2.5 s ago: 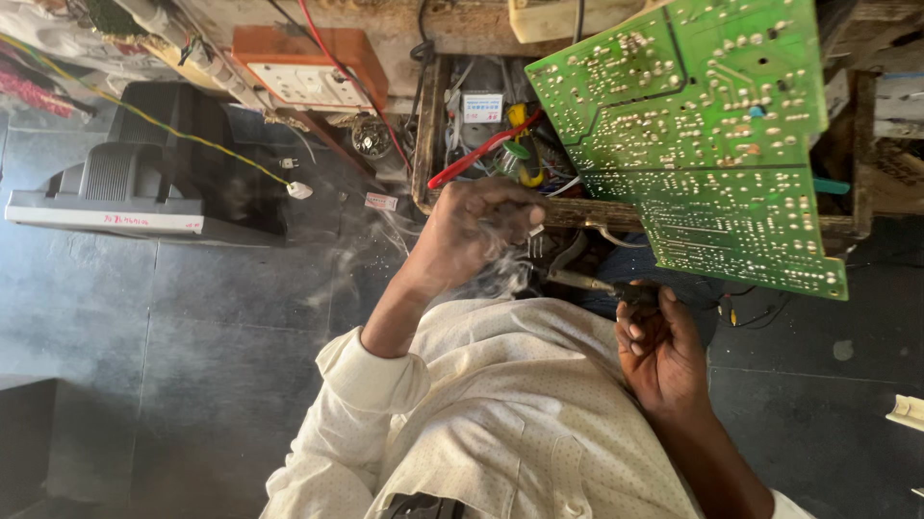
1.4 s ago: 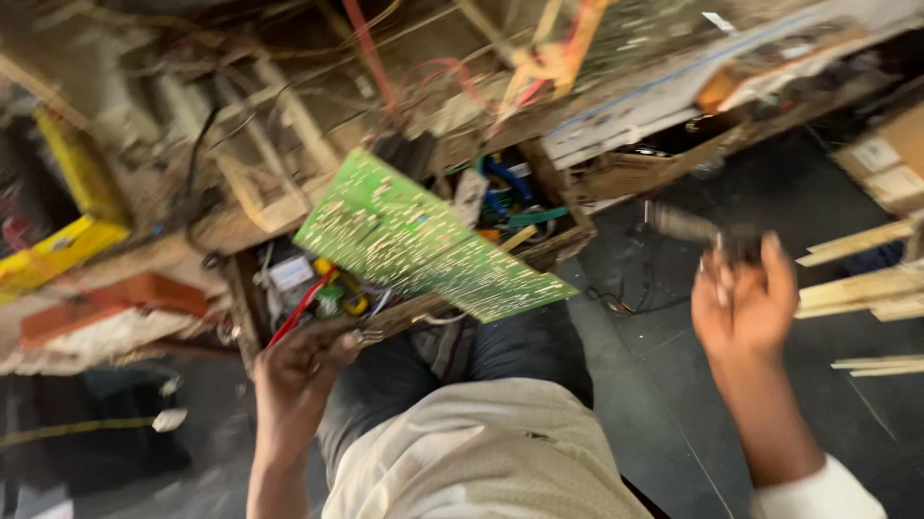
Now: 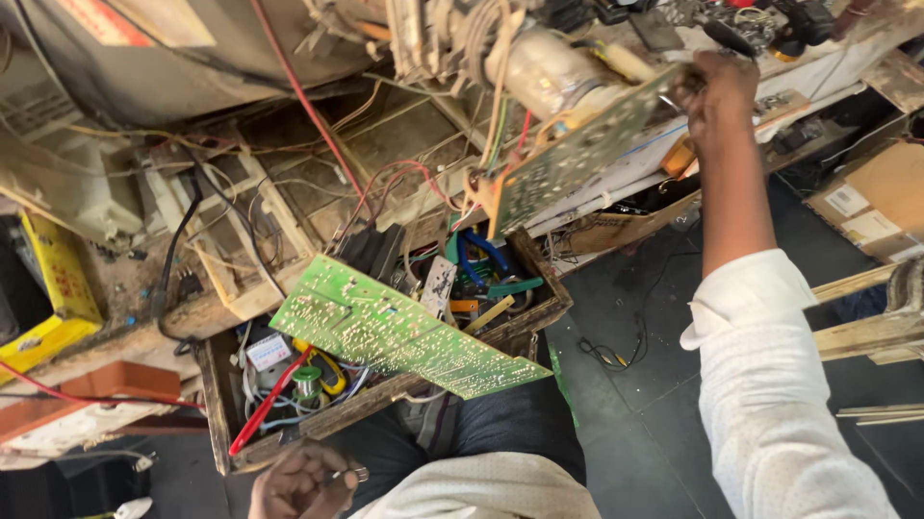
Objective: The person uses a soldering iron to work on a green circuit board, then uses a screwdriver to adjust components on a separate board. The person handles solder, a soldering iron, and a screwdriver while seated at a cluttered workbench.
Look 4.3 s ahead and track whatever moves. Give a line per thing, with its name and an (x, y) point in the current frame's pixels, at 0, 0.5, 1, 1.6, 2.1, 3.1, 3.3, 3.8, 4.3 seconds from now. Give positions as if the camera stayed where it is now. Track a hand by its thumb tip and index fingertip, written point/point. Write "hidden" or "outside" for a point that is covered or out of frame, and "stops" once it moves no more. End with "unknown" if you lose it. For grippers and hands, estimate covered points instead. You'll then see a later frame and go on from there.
small transistor with metal legs: (352, 474) (370, 463) (367, 484) (396, 506) (402, 510) stops
left hand: (349, 478)/(337, 467) (363, 483)/(362, 466) (360, 497)/(359, 491) (383, 518)/(381, 512) outside/(391, 513) stops

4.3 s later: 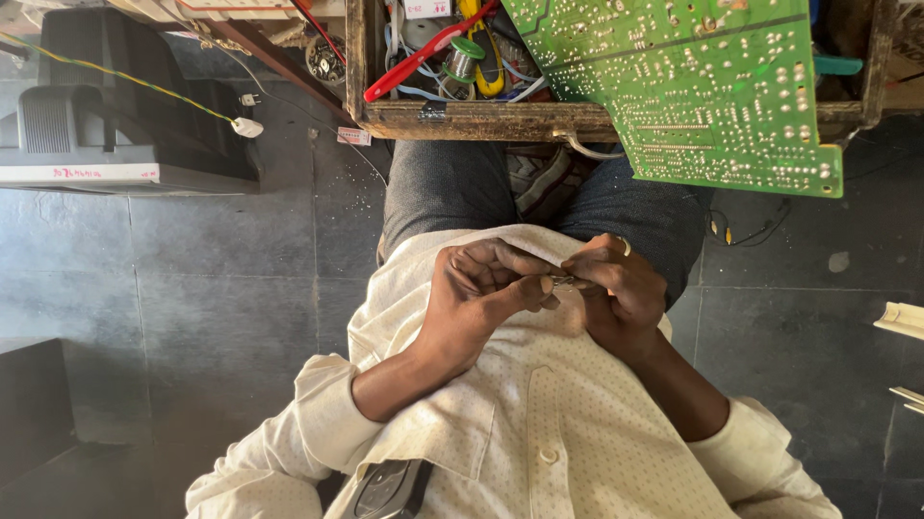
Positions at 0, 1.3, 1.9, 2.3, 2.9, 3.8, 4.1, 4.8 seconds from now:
right hand: (569, 267)/(571, 267) (568, 275)/(572, 266) (567, 272)/(571, 268) (574, 268)/(580, 268) (608, 262)/(607, 251) (563, 272)/(574, 270) (563, 271)/(575, 273) (575, 271)/(580, 258)

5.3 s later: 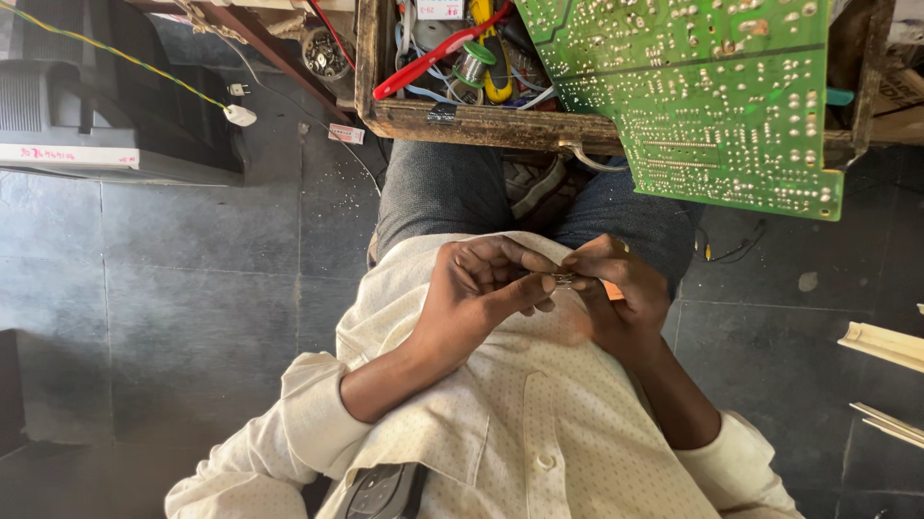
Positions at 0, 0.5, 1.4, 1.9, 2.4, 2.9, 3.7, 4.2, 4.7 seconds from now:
small transistor with metal legs: (559, 278) (551, 269) (554, 254) (561, 264) (564, 287) (490, 273) (495, 245) (527, 226) (564, 212)
thin metal scraping blade: hidden hidden (578, 239) (564, 252) (579, 285) outside hidden hidden hidden
left hand: (545, 279)/(546, 272) (542, 276)/(554, 256) (544, 264)/(538, 247) (553, 276)/(548, 259) (547, 291)/(526, 290) (504, 282)/(498, 273) (484, 259)/(489, 242) (518, 240)/(512, 215) (542, 230)/(526, 194)
right hand: (566, 274)/(573, 263) (601, 266)/(594, 242) (591, 268)/(584, 224) (576, 280)/(581, 227) (603, 296)/(630, 260) outside outside outside outside

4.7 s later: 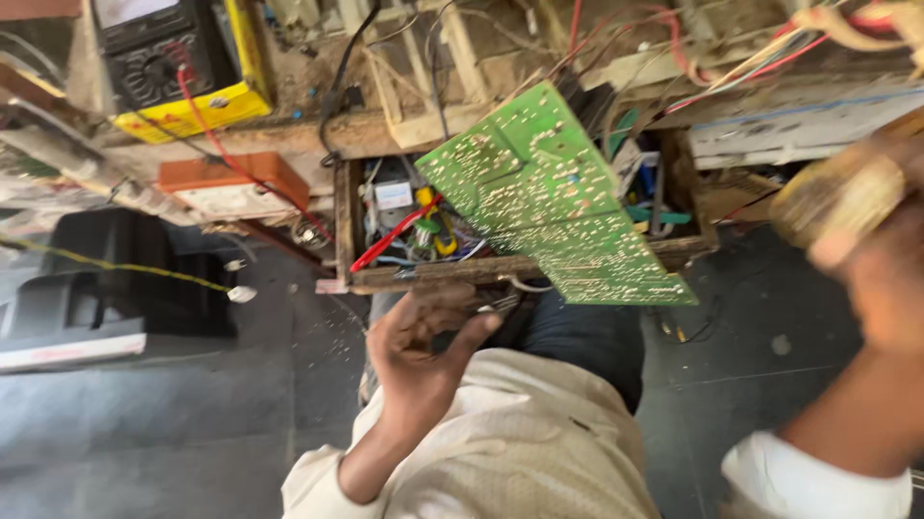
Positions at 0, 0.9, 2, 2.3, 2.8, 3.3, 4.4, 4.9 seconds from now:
green circuit board with brown component side: (549, 202) (549, 202) (549, 202) (549, 202) (549, 202) (549, 202) (549, 202) (569, 202)
small transistor with metal legs: (498, 304) (517, 299) (502, 295) (377, 228) hidden hidden hidden hidden
small round yellow flux tin: (837, 199) (540, 323) (559, 326) outside hidden hidden hidden hidden
left hand: (486, 319)/(469, 296) (513, 307)/(508, 281) (493, 302)/(483, 276) (360, 227)/(361, 207) (397, 191)/(376, 168) (496, 244)/(499, 209) (470, 314)/(462, 258) (489, 128)/(496, 92)
right hand: (847, 231)/(880, 149) (548, 355)/(550, 285) (559, 359)/(569, 278) (903, 162)/outside (830, 40)/(848, 36) unknown

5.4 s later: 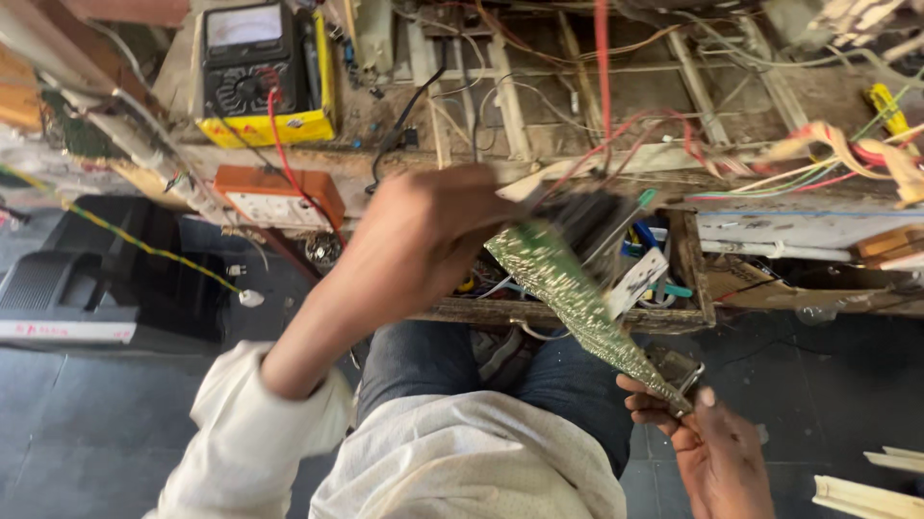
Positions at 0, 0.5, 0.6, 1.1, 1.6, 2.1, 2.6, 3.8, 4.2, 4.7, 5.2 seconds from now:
green circuit board with brown component side: (589, 300) (600, 221) (602, 207) (598, 178) (588, 178) (588, 178) (588, 178) (580, 176) stops
small transistor with metal legs: hidden hidden hidden hidden (515, 318) (530, 339) (531, 304) hidden hidden hidden hidden
left hand: (482, 241)/(519, 212) (464, 276)/(456, 290) (482, 299)/(492, 291) (500, 283)/(519, 258) (531, 343)/(528, 285) (534, 362)/(499, 293) (517, 322)/(497, 293) (530, 264)/(533, 231) (530, 245)/(539, 213) stops
right hand: (715, 386)/(654, 372) (799, 269)/(802, 218) (791, 228)/(800, 176) (742, 173)/(736, 161) (769, 264)/(765, 216) (570, 348)/(528, 320) (568, 312)/(536, 270) (553, 186)/(551, 166) (576, 191)/(570, 176) (565, 192)/(549, 176) (564, 186)/(542, 166)

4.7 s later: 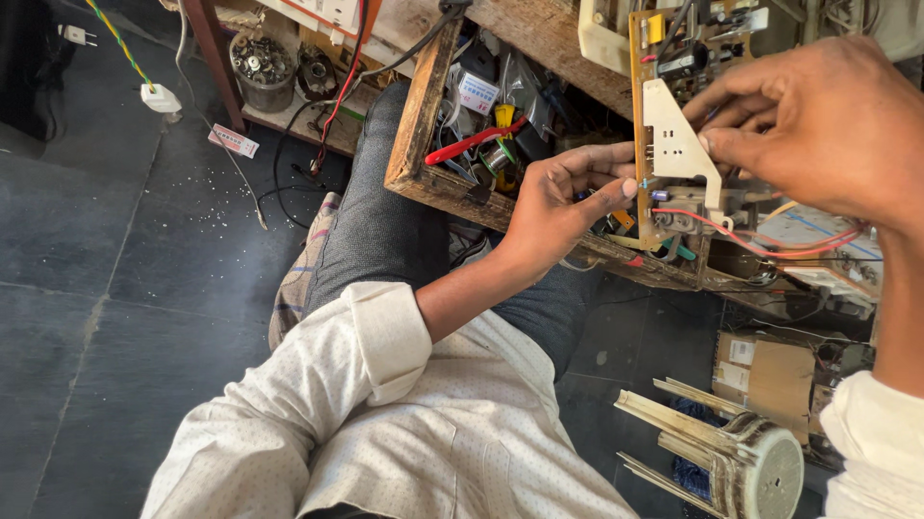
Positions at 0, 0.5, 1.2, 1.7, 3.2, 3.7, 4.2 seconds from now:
green circuit board with brown component side: (696, 127) (697, 128) (708, 127) (709, 136) (788, 162) (748, 160) (809, 149)
left hand: (631, 183)/(637, 146) (630, 183)/(639, 147) (631, 179)/(642, 148) (637, 188)/(647, 159) (727, 219)/(733, 188) (701, 225)/(705, 192) (655, 205)/(652, 174)
right hand: (711, 139)/(690, 110) (716, 132)/(698, 95) (710, 139)/(683, 94) (720, 156)/(717, 83) (827, 177)/(844, 123) (780, 185)/(806, 141) (785, 248)/(872, 157)

